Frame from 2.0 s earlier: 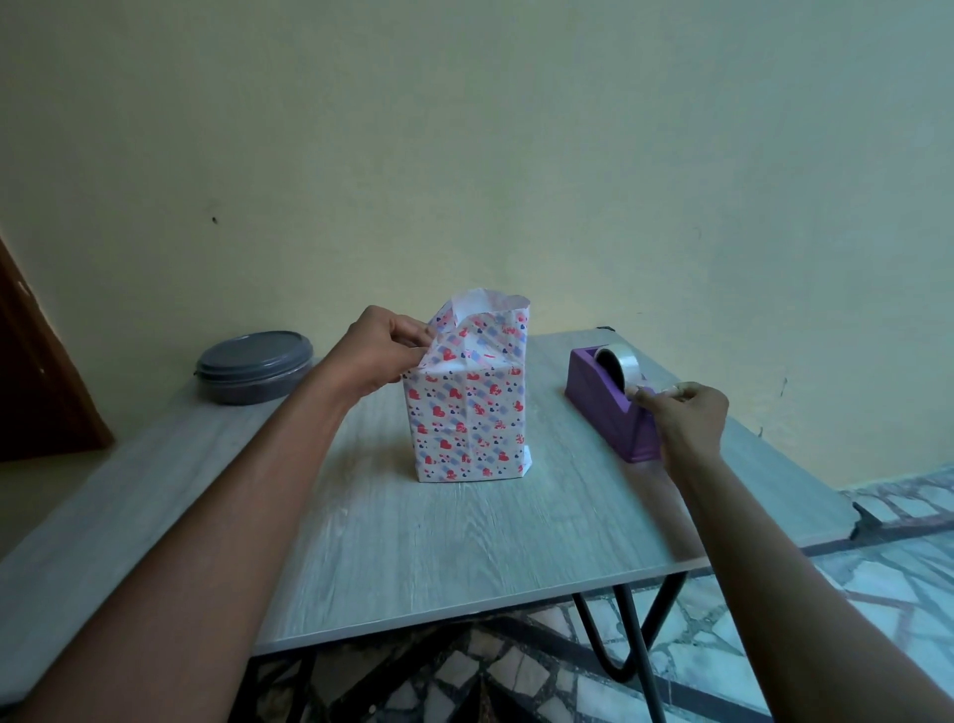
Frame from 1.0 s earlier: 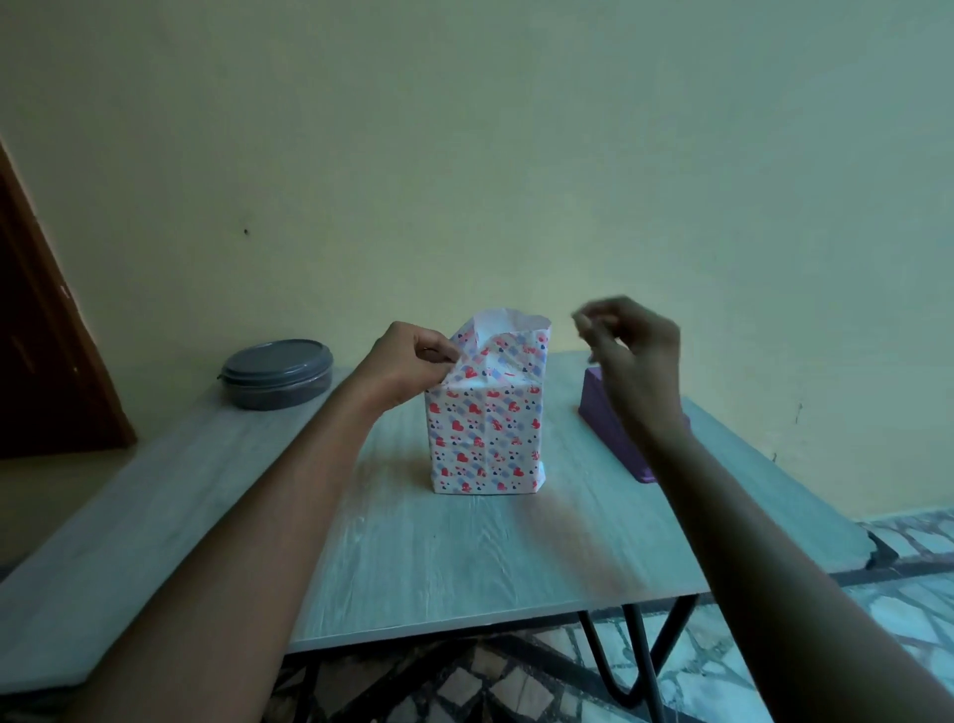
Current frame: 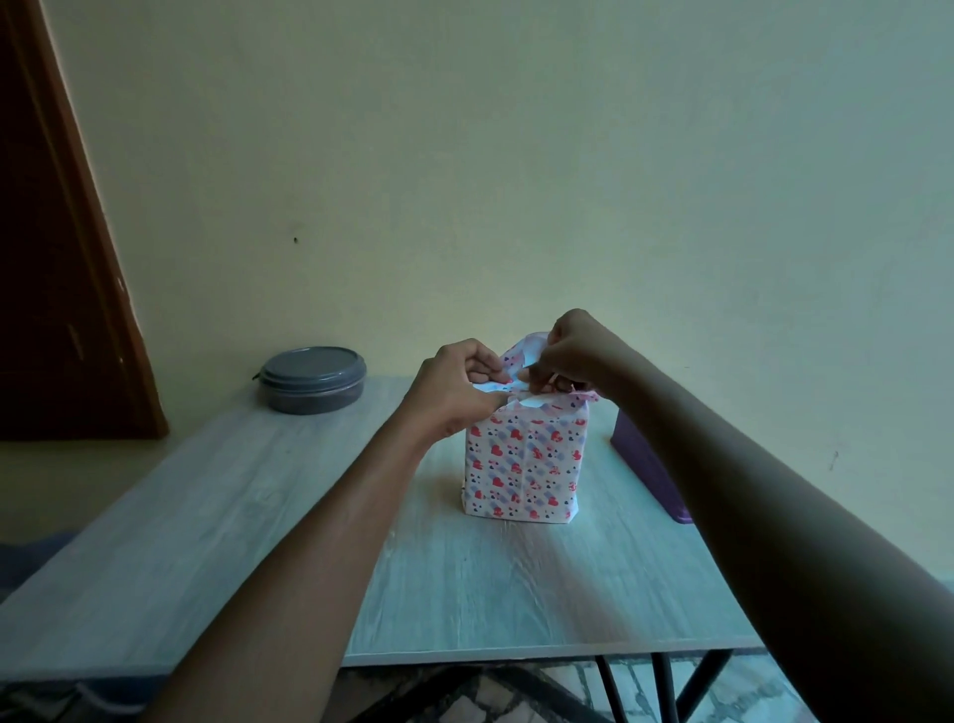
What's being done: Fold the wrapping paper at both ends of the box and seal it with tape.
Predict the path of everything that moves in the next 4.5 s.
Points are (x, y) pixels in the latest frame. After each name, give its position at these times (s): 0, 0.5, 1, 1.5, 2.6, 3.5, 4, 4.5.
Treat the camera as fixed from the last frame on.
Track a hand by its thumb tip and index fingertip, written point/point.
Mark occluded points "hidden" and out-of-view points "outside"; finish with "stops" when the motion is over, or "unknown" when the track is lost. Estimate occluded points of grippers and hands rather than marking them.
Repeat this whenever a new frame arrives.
left hand: (511, 400)/(500, 372) (510, 400)/(500, 372) (505, 391)/(519, 385) (566, 384)/(537, 387) (551, 360)/(565, 363) (540, 344)/(539, 330) (529, 360)/(518, 349) (554, 382)/(568, 377)
right hand: (526, 381)/(548, 374) (509, 389)/(549, 353) (539, 352)/(570, 348) (616, 389)/(591, 388) (567, 419)/(552, 390) (570, 422)/(554, 386) (571, 424)/(552, 395) (576, 428)/(547, 401)

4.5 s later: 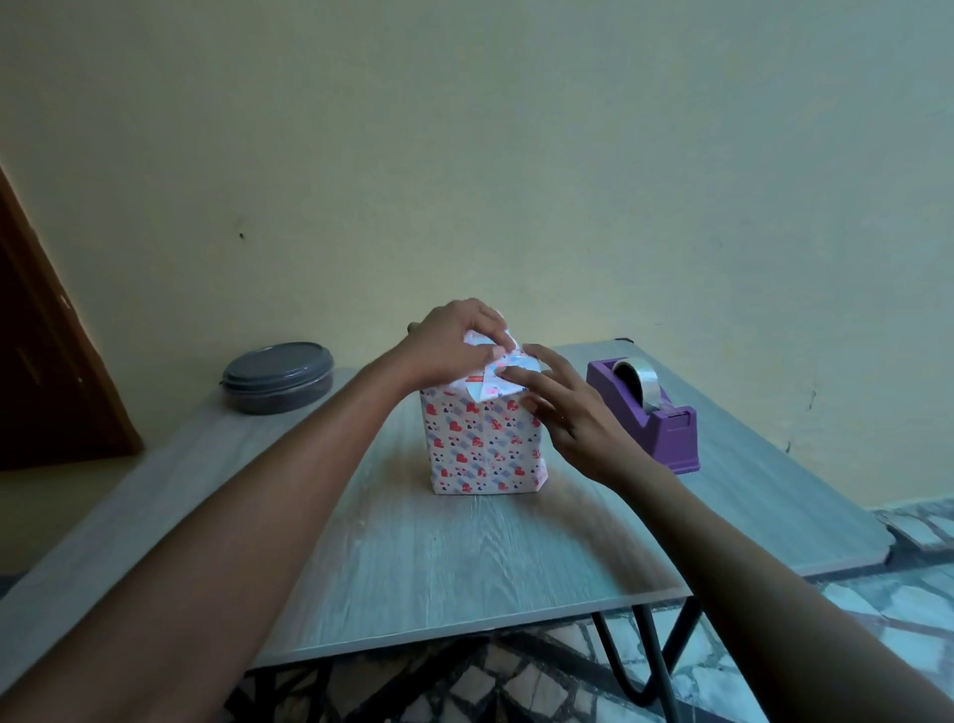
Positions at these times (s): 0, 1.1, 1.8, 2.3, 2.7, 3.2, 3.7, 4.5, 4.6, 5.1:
piece of clear tape: hidden hidden hidden hidden hidden (652, 406) (652, 402) (673, 430) (674, 432) (668, 436)
left hand: (505, 353)/(520, 346) (510, 332)/(505, 329) (494, 360)/(503, 352) (492, 370)/(499, 349) (495, 368)/(502, 349) stops
right hand: (533, 397)/(499, 373) (535, 403)/(505, 370) (535, 396)/(504, 367) (585, 383)/(582, 364) (644, 404)/(674, 414) (627, 423)/(667, 423) (632, 411)/(661, 409) (665, 439)/(668, 449) (667, 435)/(659, 441) (669, 436)/(657, 439)

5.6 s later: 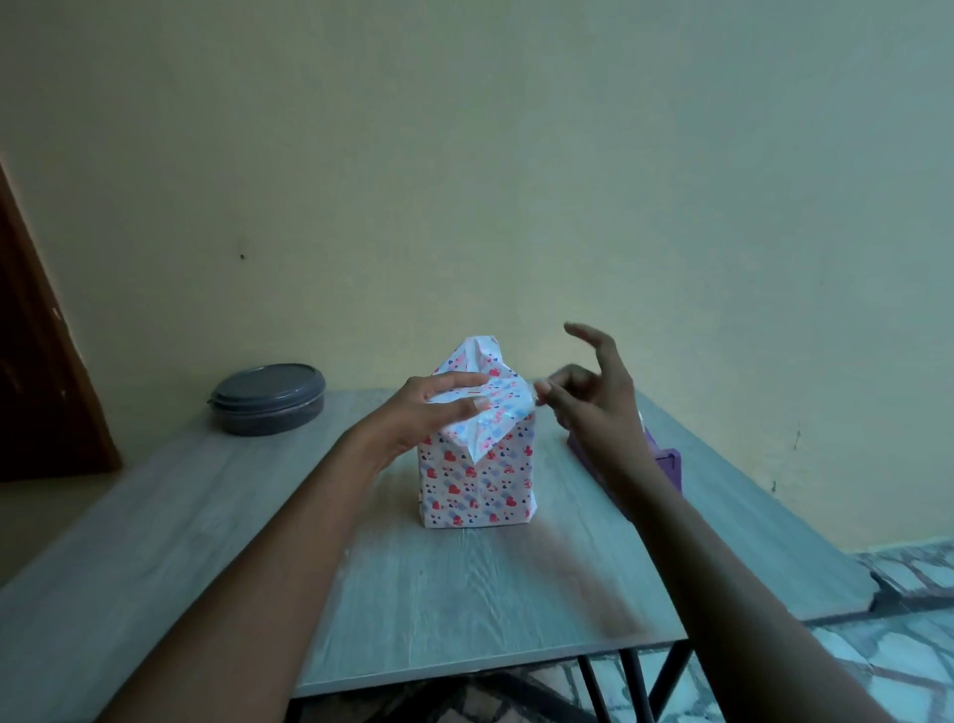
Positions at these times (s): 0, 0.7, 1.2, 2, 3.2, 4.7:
piece of clear tape: (538, 389) (484, 382) (484, 392) hidden hidden hidden
left hand: (490, 399)/(492, 377) (489, 398)/(488, 376) (491, 398)/(487, 376) (492, 399)/(484, 372) (443, 379)/(434, 377) (438, 356)/(439, 343)
right hand: (540, 387)/(558, 337) (495, 386)/(502, 377) (485, 395)/(517, 374) (490, 405)/(514, 396) (496, 385)/(509, 371) (497, 356)/(499, 357)

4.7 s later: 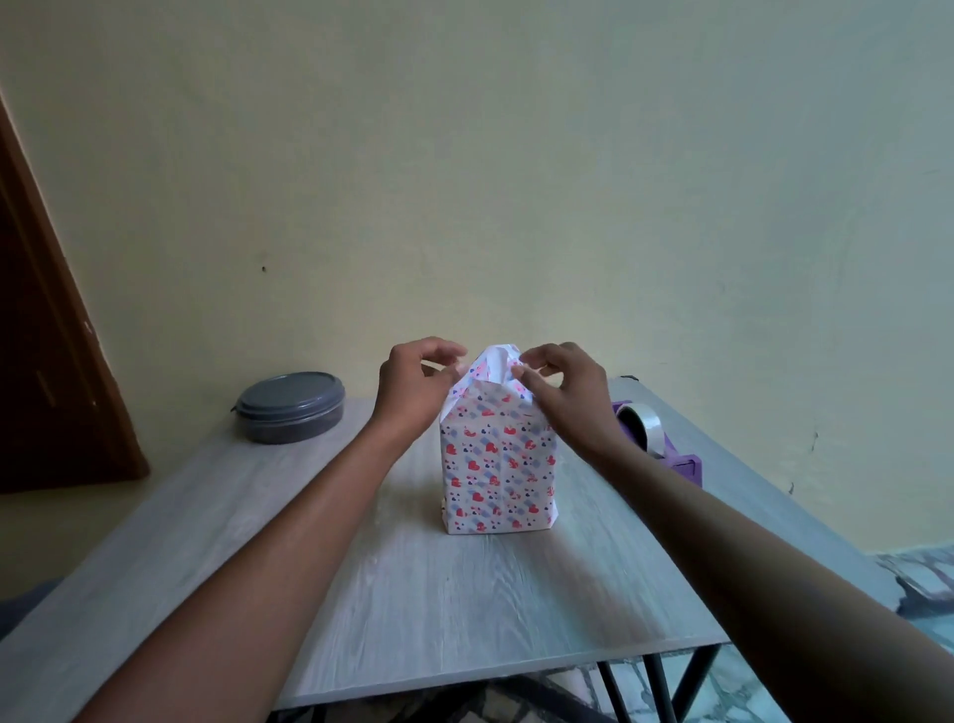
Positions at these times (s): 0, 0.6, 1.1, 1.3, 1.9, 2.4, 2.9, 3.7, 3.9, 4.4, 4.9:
left hand: (462, 365)/(463, 353) (477, 376)/(475, 367) (473, 379)/(475, 373) (474, 376)/(476, 371) (479, 370)/(481, 370) (456, 376)/(477, 375) (475, 379)/(474, 374) (465, 402)/(482, 403) (468, 402)/(480, 399) (465, 400)/(477, 396) (467, 401)/(473, 406)
right hand: (520, 366)/(521, 366) (523, 378)/(517, 363) (537, 373)/(524, 373) (534, 376)/(535, 370) (531, 376)/(518, 368) (539, 373)/(515, 369) (519, 380)/(516, 378) (519, 407)/(506, 403) (535, 416)/(505, 413) (523, 408)/(514, 408) (521, 406)/(512, 406)

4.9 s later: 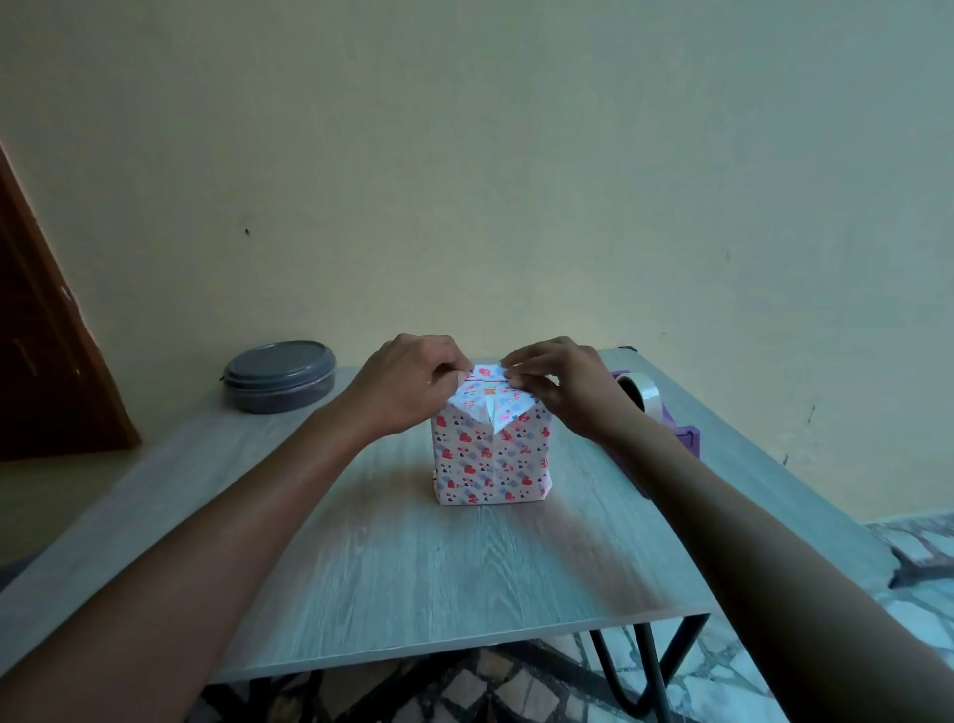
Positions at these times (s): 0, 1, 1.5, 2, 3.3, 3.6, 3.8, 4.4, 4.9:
piece of clear tape: hidden hidden (659, 422) (661, 422) (683, 438) (591, 374) (537, 329) (495, 368) (494, 379)
left hand: (458, 370)/(465, 376) (479, 367)/(492, 386) (489, 376)/(492, 389) (492, 382)/(504, 380) (464, 352)/(471, 382) (488, 381)/(490, 381) (487, 388)/(491, 374) (485, 395)/(472, 386) (488, 396)/(477, 387)
right hand: (515, 376)/(506, 377) (659, 437)/(674, 430) (649, 440)/(682, 438) (650, 428)/(668, 434) (682, 440)/(674, 446) (597, 378)/(591, 382) (544, 330)/(536, 331) (506, 376)/(526, 341) (508, 384)/(519, 374)

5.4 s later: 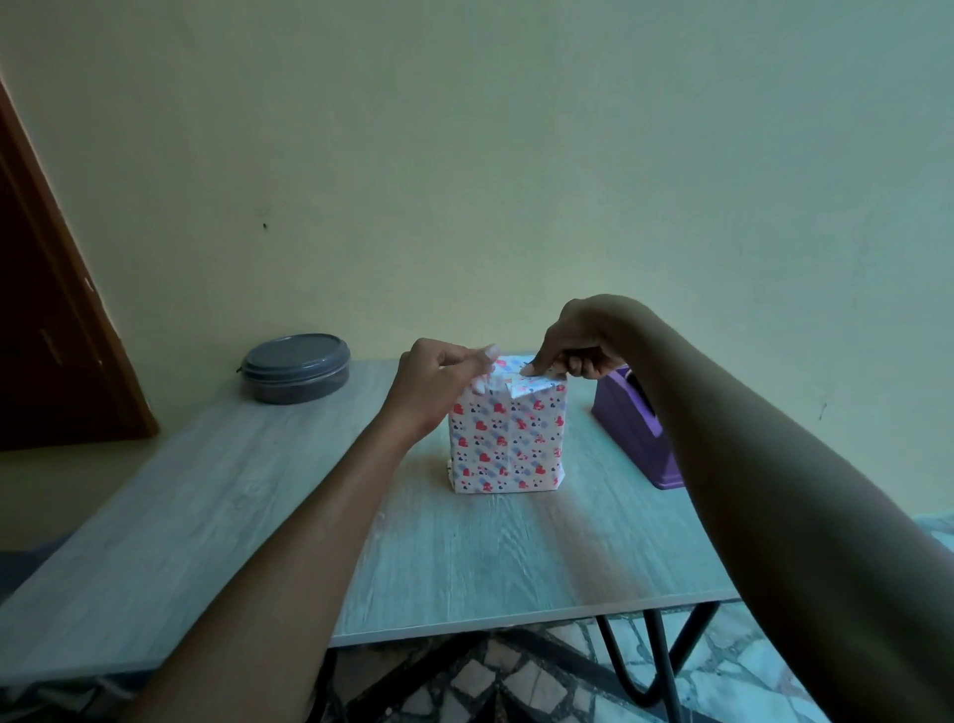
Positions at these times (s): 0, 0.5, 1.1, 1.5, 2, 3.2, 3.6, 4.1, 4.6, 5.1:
left hand: (497, 350)/(486, 387) (488, 333)/(456, 385) (473, 396)/(483, 348) (480, 357)/(477, 361) (473, 350)/(482, 341) (469, 347)/(467, 351) (473, 344)/(460, 359) (476, 352)/(468, 346) (510, 349)/(505, 355) (515, 376)/(511, 365)
right hand: (531, 377)/(558, 366) (527, 376)/(557, 360) (524, 377)/(532, 360) (529, 350)/(538, 347) (539, 345)/(533, 341) (553, 345)/(530, 349) (538, 353)/(569, 360) (525, 355)/(547, 340) (538, 363)/(538, 346) (656, 388)/(652, 384)

